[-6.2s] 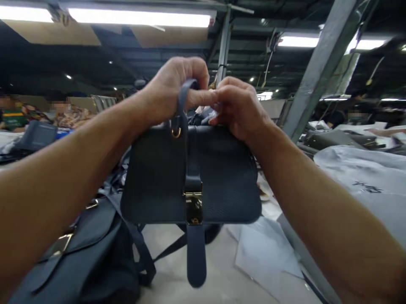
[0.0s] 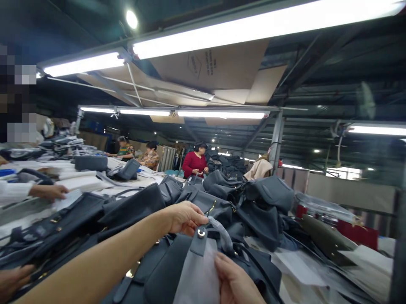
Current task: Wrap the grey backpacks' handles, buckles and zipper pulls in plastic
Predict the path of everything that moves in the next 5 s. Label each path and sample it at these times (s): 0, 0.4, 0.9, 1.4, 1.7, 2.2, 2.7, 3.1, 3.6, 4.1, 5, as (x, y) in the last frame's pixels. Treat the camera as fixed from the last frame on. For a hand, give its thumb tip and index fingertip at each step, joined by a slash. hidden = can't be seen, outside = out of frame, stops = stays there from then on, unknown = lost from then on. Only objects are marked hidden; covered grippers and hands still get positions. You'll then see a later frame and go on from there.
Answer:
grey backpack with gold hardware: (209, 274) (192, 266) stops
large translucent plastic sheet: (198, 274) (188, 262) (199, 245) (196, 250) (193, 258) (191, 256) (191, 255) (193, 256) (189, 251) (186, 262) (190, 261)
left hand: (212, 226)/(205, 221) (201, 240)/(202, 225) (203, 241)/(200, 225) (197, 246)/(195, 222) (196, 235)/(188, 230) (191, 232)/(189, 236) (198, 230)/(192, 227) (195, 238)/(194, 231) (194, 240)/(194, 233) (201, 240)/(195, 238) (202, 238)/(198, 237)
right hand: (210, 259)/(205, 254) (210, 238)/(208, 233) unknown

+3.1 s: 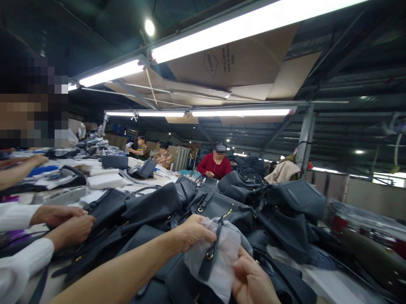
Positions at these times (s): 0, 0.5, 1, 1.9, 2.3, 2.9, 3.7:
large translucent plastic sheet: (213, 260) (209, 255) (205, 266) (209, 265) (209, 267) (217, 273) (224, 285)
left hand: (215, 242)/(213, 234) (213, 244)/(213, 237) (221, 245)/(214, 242) (222, 243)/(217, 241) (221, 242)/(218, 240) (212, 253)/(217, 253) (228, 254)/(219, 252)
right hand: (228, 265)/(225, 236) (232, 270)/(225, 239) (210, 246)/(215, 242) (228, 261)/(214, 278) outside/(214, 297) (213, 260)/(212, 268) (223, 254)/(232, 248)

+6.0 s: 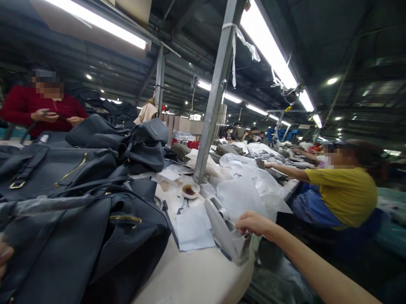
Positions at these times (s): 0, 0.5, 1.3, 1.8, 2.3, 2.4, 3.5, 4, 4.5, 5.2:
grey backpack with gold hardware: (92, 249) (92, 249) (92, 249) (92, 249) (92, 249) (92, 249) (92, 249) (92, 249) (82, 241) (81, 212)

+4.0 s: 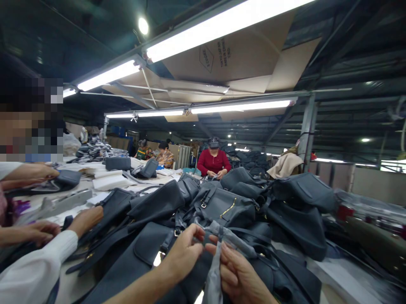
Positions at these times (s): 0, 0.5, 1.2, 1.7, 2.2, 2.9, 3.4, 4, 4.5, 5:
grey backpack with gold hardware: (238, 276) (252, 279) (267, 255) (270, 271) (273, 289) (280, 290) (268, 286) (279, 284) (262, 285) (262, 285)
large translucent plastic sheet: (214, 274) (223, 264) (227, 214) hidden hidden hidden hidden hidden hidden hidden
small translucent plastic piece: hidden hidden hidden hidden hidden hidden hidden outside (265, 294) (248, 267)
left hand: (208, 248)/(209, 237) (239, 223)/(245, 225) (284, 186)/(271, 187) (283, 218)/(298, 236) (247, 241)/(249, 239) (249, 237)/(247, 242) (239, 240)/(241, 246) (257, 248)/(249, 254) (251, 254)/(244, 257) (245, 252)/(242, 256)
right hand: (223, 241)/(212, 239) (316, 247)/(301, 242) (265, 181)/(252, 171) unknown

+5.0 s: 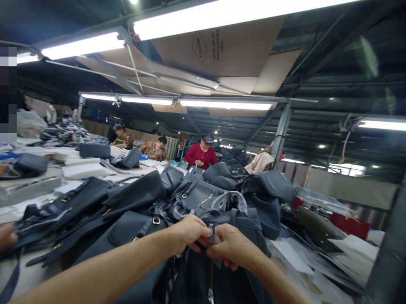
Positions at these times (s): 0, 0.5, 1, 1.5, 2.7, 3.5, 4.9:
small translucent plastic piece: (215, 247) (212, 241) (207, 238) (204, 236) (203, 236) (205, 235) (213, 236)
left hand: (214, 235)/(210, 239) (210, 238)/(207, 238) (206, 234)/(202, 232) (204, 234)/(200, 230) (204, 235)/(199, 227) (207, 227)/(205, 234) (215, 229)/(212, 244)
right hand: (211, 254)/(214, 248) (211, 239)/(218, 234) (210, 230)/(215, 224) (208, 218)/(213, 220) (206, 224)/(214, 220) (209, 227)/(216, 218) (216, 225)/(216, 237)

